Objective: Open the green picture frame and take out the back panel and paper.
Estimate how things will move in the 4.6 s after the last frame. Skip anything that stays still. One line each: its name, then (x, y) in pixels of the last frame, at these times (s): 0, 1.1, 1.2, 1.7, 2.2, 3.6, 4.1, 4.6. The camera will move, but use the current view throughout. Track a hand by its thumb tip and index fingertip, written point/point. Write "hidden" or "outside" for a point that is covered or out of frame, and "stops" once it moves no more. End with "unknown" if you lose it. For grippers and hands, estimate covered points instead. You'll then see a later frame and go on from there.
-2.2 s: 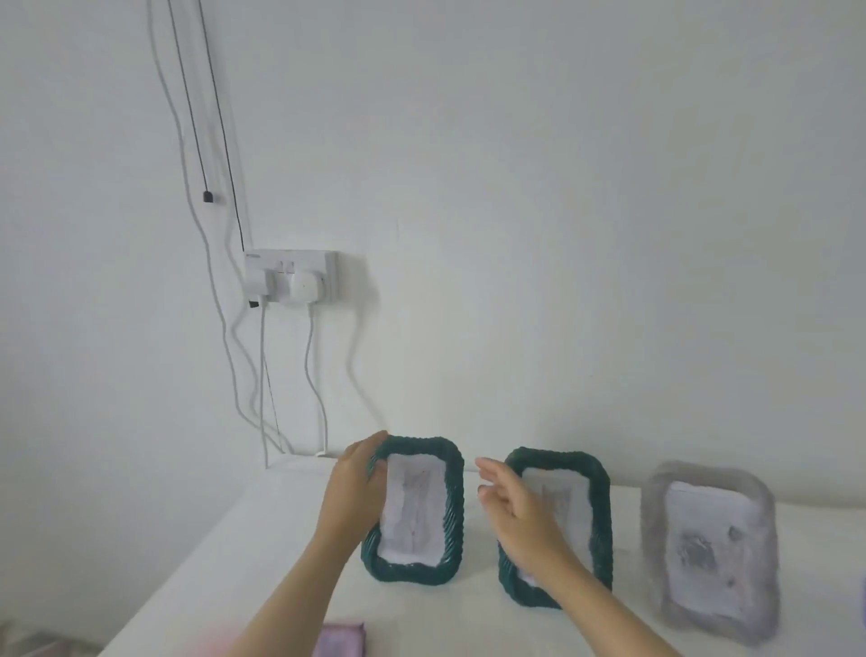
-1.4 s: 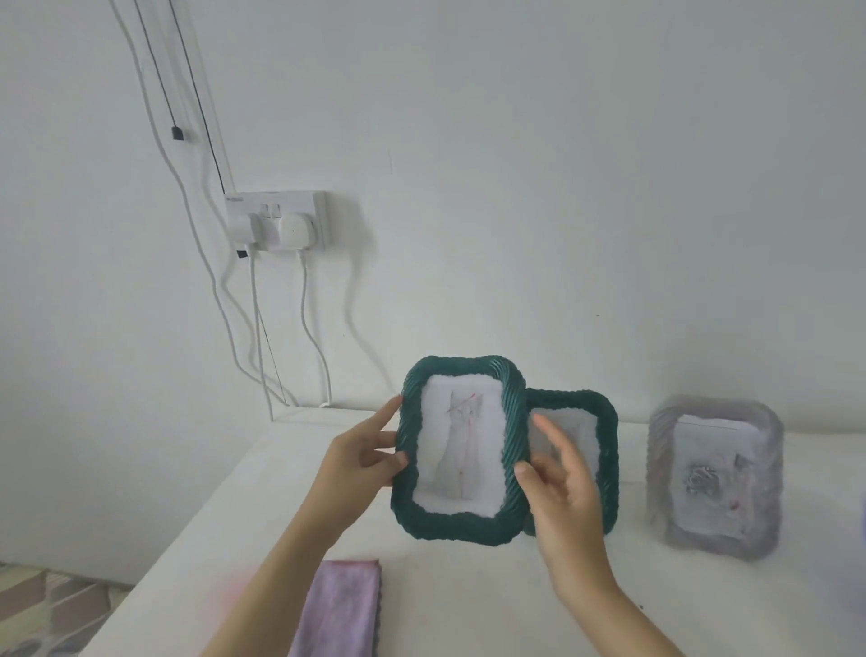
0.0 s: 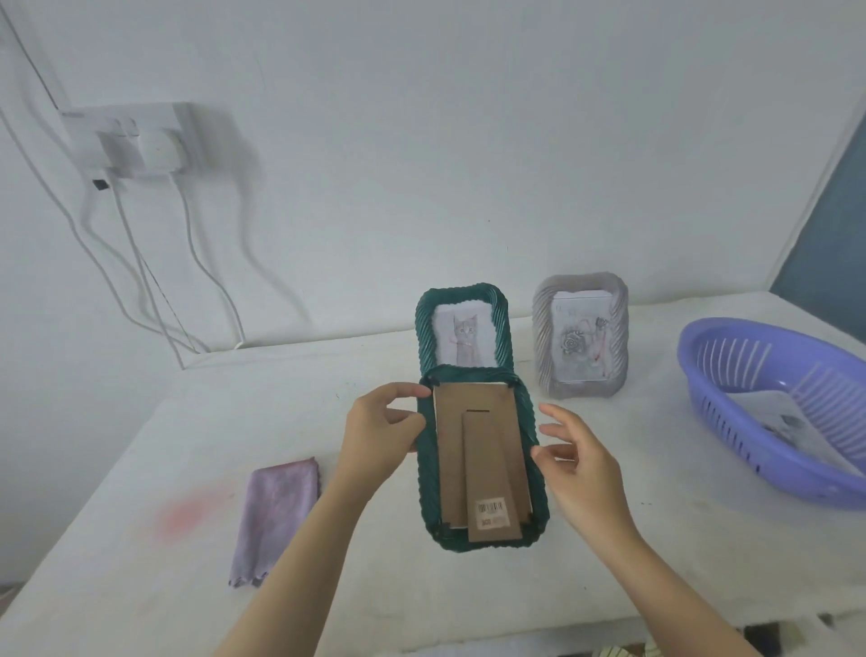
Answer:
green picture frame: (480, 458) (485, 497) stops
brown cardboard back panel: (480, 458) (482, 495) stops
left hand: (407, 422)/(428, 397) (477, 505)/(440, 438) (481, 510)/(441, 437) (485, 514)/(435, 427) (486, 515)/(441, 422) (460, 578)/(464, 563) (464, 547)/(460, 556) (479, 547)/(443, 476)
right hand: (534, 446)/(535, 406) (498, 486)/(512, 437) (493, 491)/(506, 428) (486, 511)/(499, 425) (485, 518)/(496, 421) (522, 572)/(523, 553) (528, 538)/(514, 505) (515, 508)/(508, 467)

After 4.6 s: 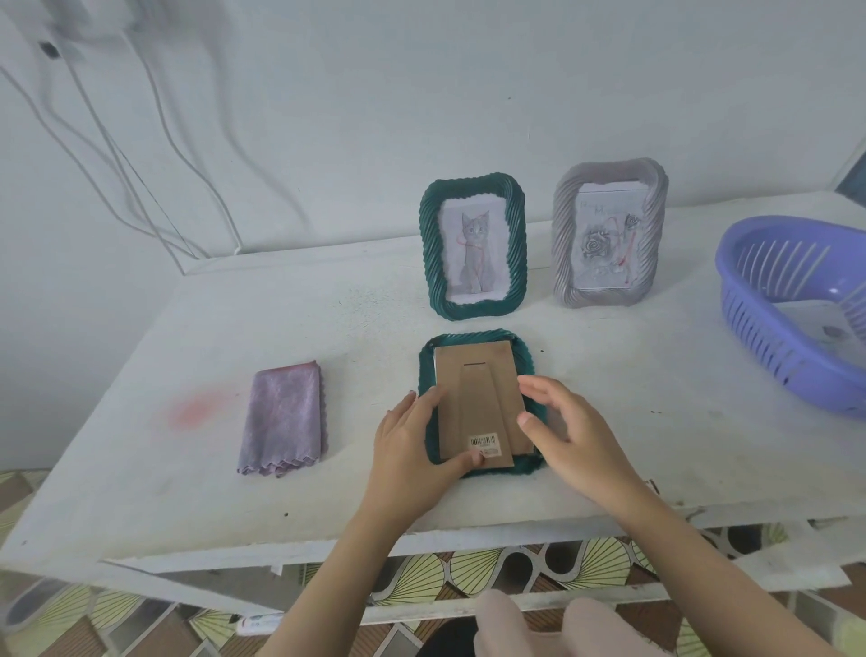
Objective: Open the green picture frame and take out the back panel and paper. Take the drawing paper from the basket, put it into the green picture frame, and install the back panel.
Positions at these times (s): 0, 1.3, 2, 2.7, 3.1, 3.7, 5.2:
brown cardboard back panel: (480, 402) (480, 399) (475, 388) (355, 328) stops
white paper with faint sketch: hidden hidden hidden (479, 403) (479, 403) (480, 395) (715, 353)
left hand: (479, 447)/(445, 381) (487, 460)/(472, 410) (464, 443)/(462, 395) (336, 365)/(336, 328) (361, 356)/(357, 321) (450, 445)/(446, 371) (669, 360)/(681, 333)
right hand: (518, 413)/(513, 373) (523, 415)/(516, 376) (544, 414)/(523, 391) (544, 415)/(521, 393) (527, 404)/(516, 380) (510, 397)/(501, 380) outside/(836, 311)

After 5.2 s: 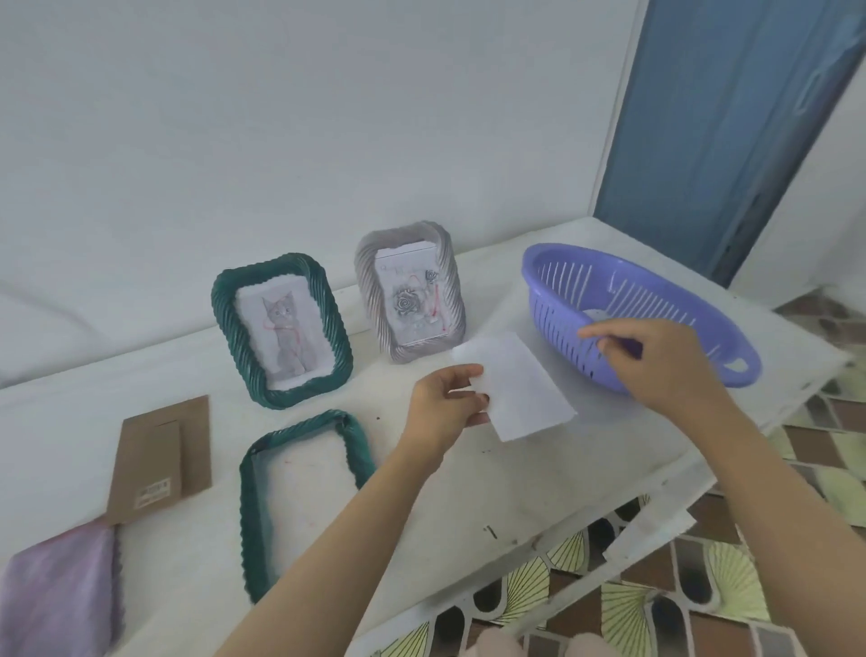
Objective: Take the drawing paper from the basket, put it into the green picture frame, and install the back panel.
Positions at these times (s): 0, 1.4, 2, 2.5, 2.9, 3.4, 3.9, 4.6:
white paper with faint sketch: (514, 385) (541, 384) stops
white paper with dark flower drawing: hidden (597, 351) (597, 299) (485, 358) (352, 442) (309, 503) (305, 510) (310, 512)
left hand: (479, 402)/(483, 373) (567, 356)/(558, 331) (561, 310)/(565, 286) (429, 360)/(442, 337) (308, 438)/(313, 418) (272, 497)/(269, 465) (271, 511)/(261, 468) (270, 505)/(265, 483)
right hand: (605, 340)/(579, 332) (620, 388)/(607, 337) (623, 301)/(620, 269) (509, 365)/(507, 343) (400, 437)/(388, 420) (359, 479)/(346, 461) (347, 486)/(337, 453) (352, 487)/(337, 461)

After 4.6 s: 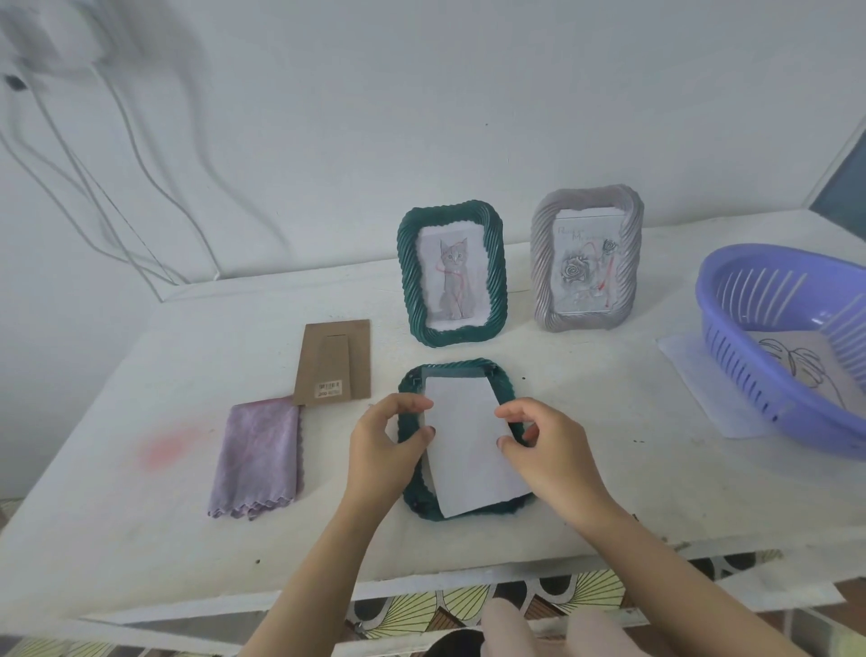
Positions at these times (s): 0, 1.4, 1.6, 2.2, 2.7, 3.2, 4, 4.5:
left hand: (428, 427)/(431, 407) (435, 440)/(419, 386) (438, 445)/(418, 386) (435, 443)/(422, 391) (436, 445)/(421, 389) (438, 444)/(418, 386) (439, 427)/(421, 386) (448, 435)/(432, 380)
right hand: (502, 434)/(492, 407) (511, 410)/(496, 393) (511, 408)/(501, 390) (506, 414)/(493, 397) (507, 417)/(505, 416) (510, 426)/(491, 409) (507, 416)/(493, 399) (507, 420)/(494, 397)

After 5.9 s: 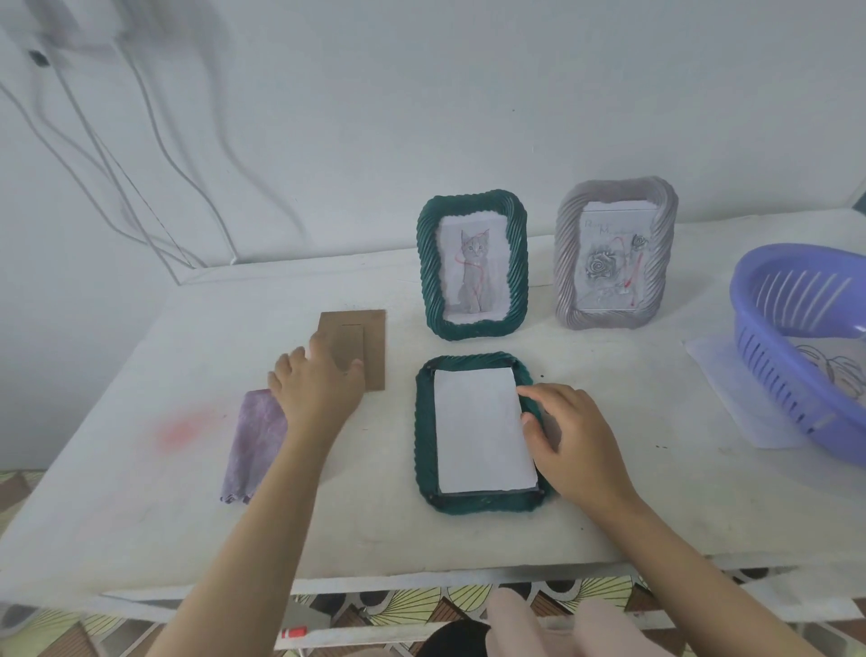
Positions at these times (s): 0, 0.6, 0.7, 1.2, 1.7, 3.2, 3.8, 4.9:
brown cardboard back panel: (352, 351) (357, 350) (353, 341) (461, 397) (476, 421) (482, 433) stops
left hand: (351, 363)/(317, 337) (333, 355)/(334, 330) (326, 352)/(325, 326) (431, 411)/(423, 385) (454, 436)/(447, 401) (452, 439)/(439, 392) (442, 442)/(436, 404) (445, 432)/(440, 404)
right hand: (527, 415)/(518, 389) (530, 418)/(520, 393) (532, 416)/(522, 393) (523, 391)/(519, 364) (519, 407)/(511, 372) (522, 417)/(510, 389) (523, 423)/(508, 396) (517, 447)/(503, 388)

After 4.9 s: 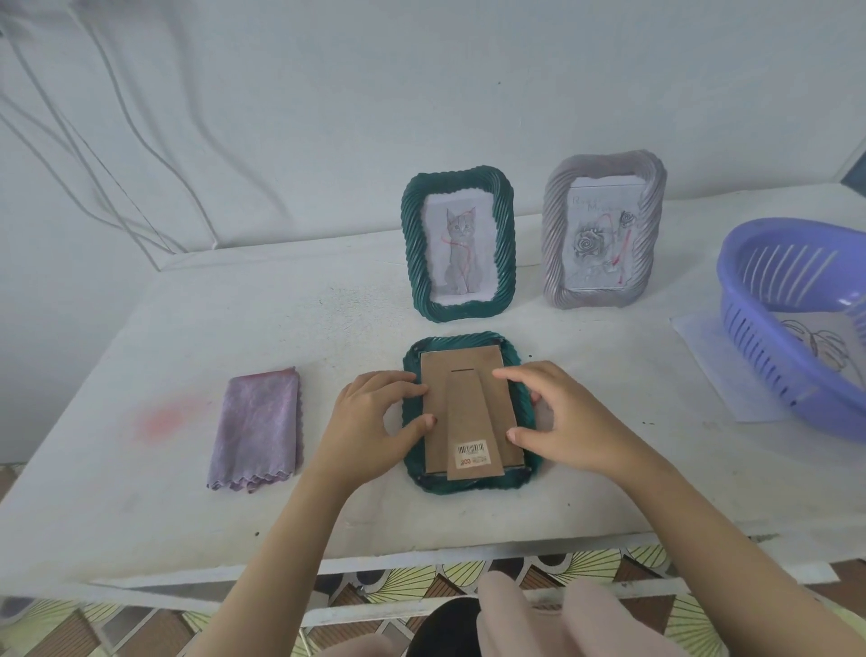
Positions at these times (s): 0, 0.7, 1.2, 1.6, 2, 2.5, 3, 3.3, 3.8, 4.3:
left hand: (432, 413)/(427, 386) (425, 371)/(418, 331) (425, 370)/(429, 340) (424, 370)/(428, 340) (440, 422)/(452, 394) (432, 474)/(452, 428) (433, 474)/(445, 428) (433, 469)/(435, 436) (440, 476)/(441, 435) (428, 472)/(429, 442)
right hand: (505, 427)/(491, 368) (495, 369)/(496, 334) (495, 368)/(493, 333) (495, 371)/(486, 350) (501, 429)/(480, 389) (512, 470)/(494, 428) (517, 472)/(502, 438) (515, 470)/(504, 437) (508, 471)/(494, 426) (518, 467)/(508, 440)

